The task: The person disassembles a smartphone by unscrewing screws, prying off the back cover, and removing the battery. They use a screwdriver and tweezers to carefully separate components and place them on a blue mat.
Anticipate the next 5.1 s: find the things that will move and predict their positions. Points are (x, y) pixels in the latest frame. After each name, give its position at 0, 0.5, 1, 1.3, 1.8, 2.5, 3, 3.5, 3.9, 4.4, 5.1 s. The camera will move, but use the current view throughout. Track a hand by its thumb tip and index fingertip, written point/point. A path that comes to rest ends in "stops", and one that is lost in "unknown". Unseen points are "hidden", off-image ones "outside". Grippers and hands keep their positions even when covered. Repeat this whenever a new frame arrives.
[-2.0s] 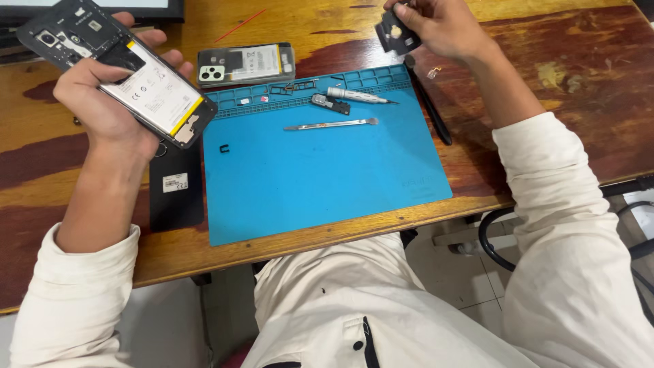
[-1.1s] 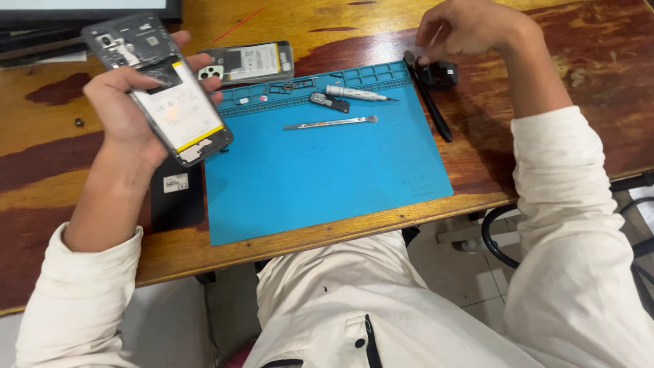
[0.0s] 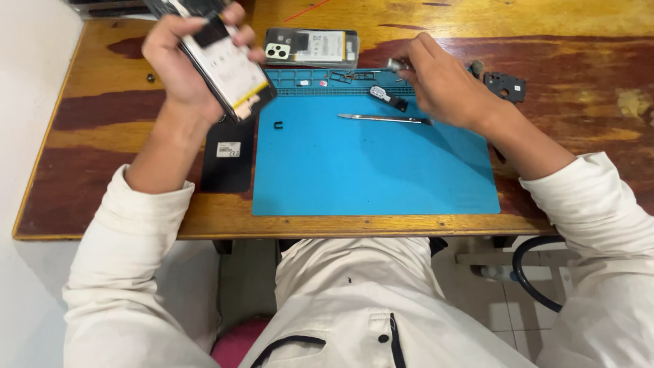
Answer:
opened black smartphone with exposed battery: (217, 49) (181, 33) (224, 57) (234, 67) (280, 91) stops
silver precision screwdriver: (399, 65) (268, 128) (426, 48) (397, 59) (403, 70) (343, 134) stops
left hand: (196, 8)/outside (174, 4)/outside (223, 37)/(241, 1) (235, 45)/(255, 14) (266, 74)/(321, 50) (259, 75)/(307, 40) (260, 74)/(306, 39) (277, 90)/(304, 47) (275, 95)/(305, 46) stops
right hand: (399, 72)/(399, 56) (267, 130)/(268, 119) (402, 66)/(412, 59) (369, 75)/(379, 73) (371, 84)/(374, 66) (348, 141)/(340, 127) (349, 140)/(340, 124) (343, 132)/(359, 136) (340, 130)/(353, 116) (349, 152)/(361, 117) (338, 147)/(353, 113)

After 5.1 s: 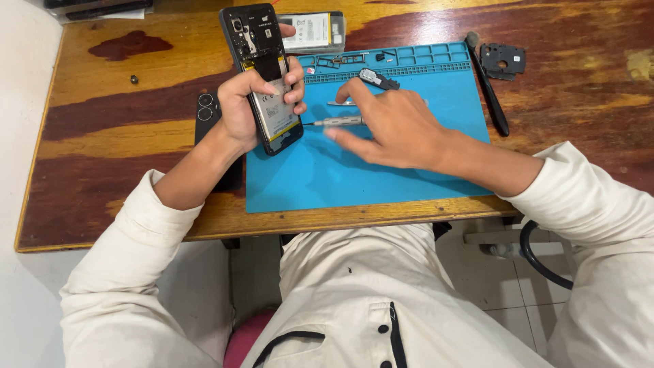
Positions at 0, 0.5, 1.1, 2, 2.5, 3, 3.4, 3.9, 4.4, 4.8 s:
right hand: (333, 136)/(346, 99) (345, 138)/(353, 126) (341, 140)/(354, 129) (340, 134)/(352, 133) (336, 128)/(350, 132) (333, 138)/(345, 121) (344, 147)/(343, 110) (341, 145)/(347, 112) (353, 138)/(345, 108) (344, 137)/(356, 125)

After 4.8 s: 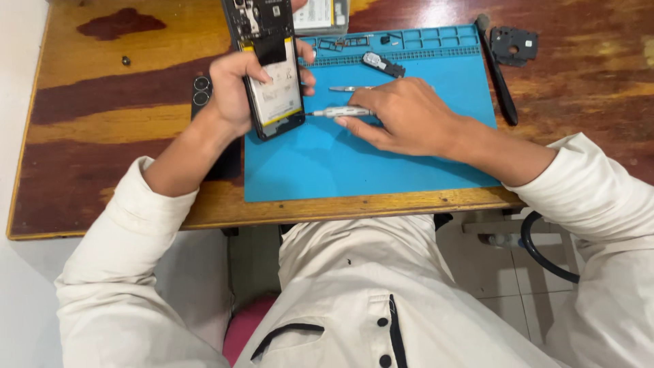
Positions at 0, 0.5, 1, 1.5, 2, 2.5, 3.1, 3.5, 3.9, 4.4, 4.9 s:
opened black smartphone with exposed battery: (268, 61) (265, 58) (266, 58) (268, 59) (300, 67) (283, 56) (275, 58) (274, 58) (277, 62) stops
silver precision screwdriver: (344, 111) (343, 120) (343, 119) (344, 120) (364, 108) (349, 107) (328, 130) (328, 131) (329, 137) stops
left hand: (257, 71)/(298, 11) (252, 60)/(301, 53) (254, 59)/(299, 51) (261, 56)/(296, 10) (333, 78)/(321, 16) (277, 69)/(317, 21) (269, 79)/(298, 47) (269, 80)/(295, 45) (279, 85)/(301, 52) (283, 89)/(304, 54) (282, 91)/(303, 56)
right hand: (345, 124)/(358, 112) (346, 132)/(355, 120) (347, 131)/(357, 120) (348, 136)/(353, 100) (367, 118)/(383, 103) (352, 119)/(368, 97) (332, 143)/(341, 120) (330, 146)/(341, 124) (328, 147)/(352, 139) (336, 160)/(347, 123) (335, 154)/(336, 122)

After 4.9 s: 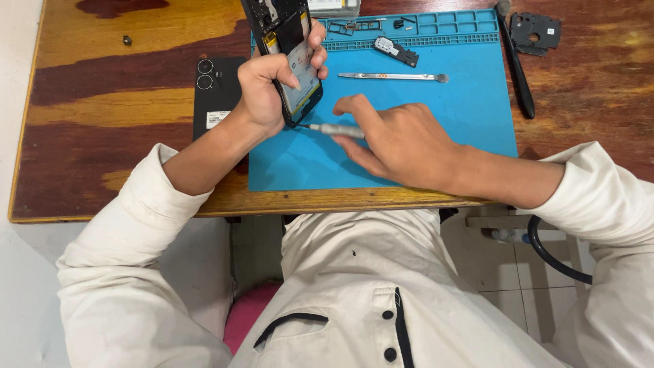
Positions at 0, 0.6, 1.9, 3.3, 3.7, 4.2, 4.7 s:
right hand: (342, 143)/(343, 111) (342, 145)/(358, 127) (356, 138)/(356, 116) (334, 137)/(356, 128) (333, 138)/(345, 122) (335, 143)/(346, 114) (338, 136)/(350, 104)

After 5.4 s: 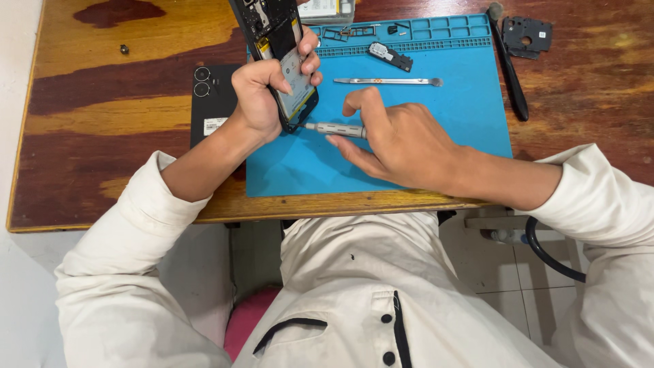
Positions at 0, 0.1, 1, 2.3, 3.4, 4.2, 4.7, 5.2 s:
opened black smartphone with exposed battery: (277, 54) (277, 54) (336, 43) (278, 53) (268, 43) (303, 64) (296, 65) (305, 65)
silver precision screwdriver: (337, 129) (340, 130) (342, 138) (333, 126) (334, 133) (334, 168) (339, 158) (346, 137)
left hand: (278, 82)/(304, 43) (279, 80)/(303, 42) (345, 86)/(334, 17) (280, 72)/(305, 44) (281, 45)/(285, 20) (289, 78)/(337, 19) (306, 76)/(309, 14) (311, 74)/(325, 22)
right hand: (337, 142)/(354, 110) (340, 140)/(354, 110) (342, 143)/(358, 133) (330, 136)/(344, 118) (336, 144)/(348, 127) (332, 164)/(304, 135) (327, 152)/(325, 136) (337, 155)/(332, 135)

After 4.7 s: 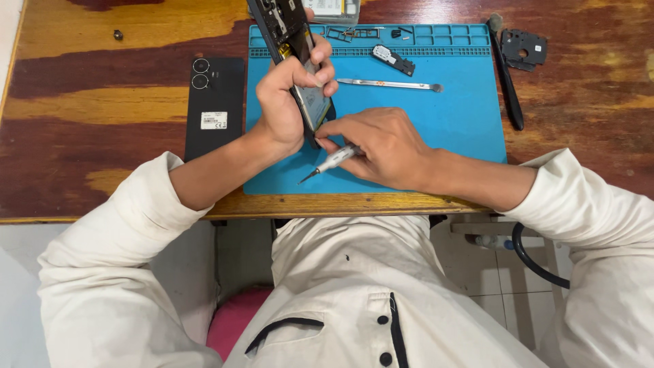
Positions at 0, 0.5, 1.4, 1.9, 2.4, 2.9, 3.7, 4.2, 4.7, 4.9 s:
opened black smartphone with exposed battery: (296, 63) (305, 64) (258, 33) (260, 35) (262, 38) (265, 41) (269, 46) (311, 54) (270, 45) (278, 46)
silver precision screwdriver: (336, 158) (344, 138) (332, 85) (329, 86) (329, 88) (335, 87) (345, 87) (363, 71) (346, 85) (348, 84)
left hand: (306, 75)/(312, 13) (311, 73)/(327, 22) (249, 49)/(285, 35) (246, 38)/(271, 33) (253, 44)/(282, 36) (258, 48)/(285, 35) (277, 53)/(293, 42) (286, 99)/(332, 66) (267, 52)/(300, 44) (282, 71)/(310, 36)
right hand: (324, 152)/(323, 136) (333, 155)/(330, 135) (339, 99)/(340, 84) (332, 100)/(332, 85) (331, 101)/(331, 86) (328, 105)/(338, 65) (344, 97)/(355, 84) (363, 76)/(372, 67) (343, 96)/(353, 87) (347, 94)/(357, 83)

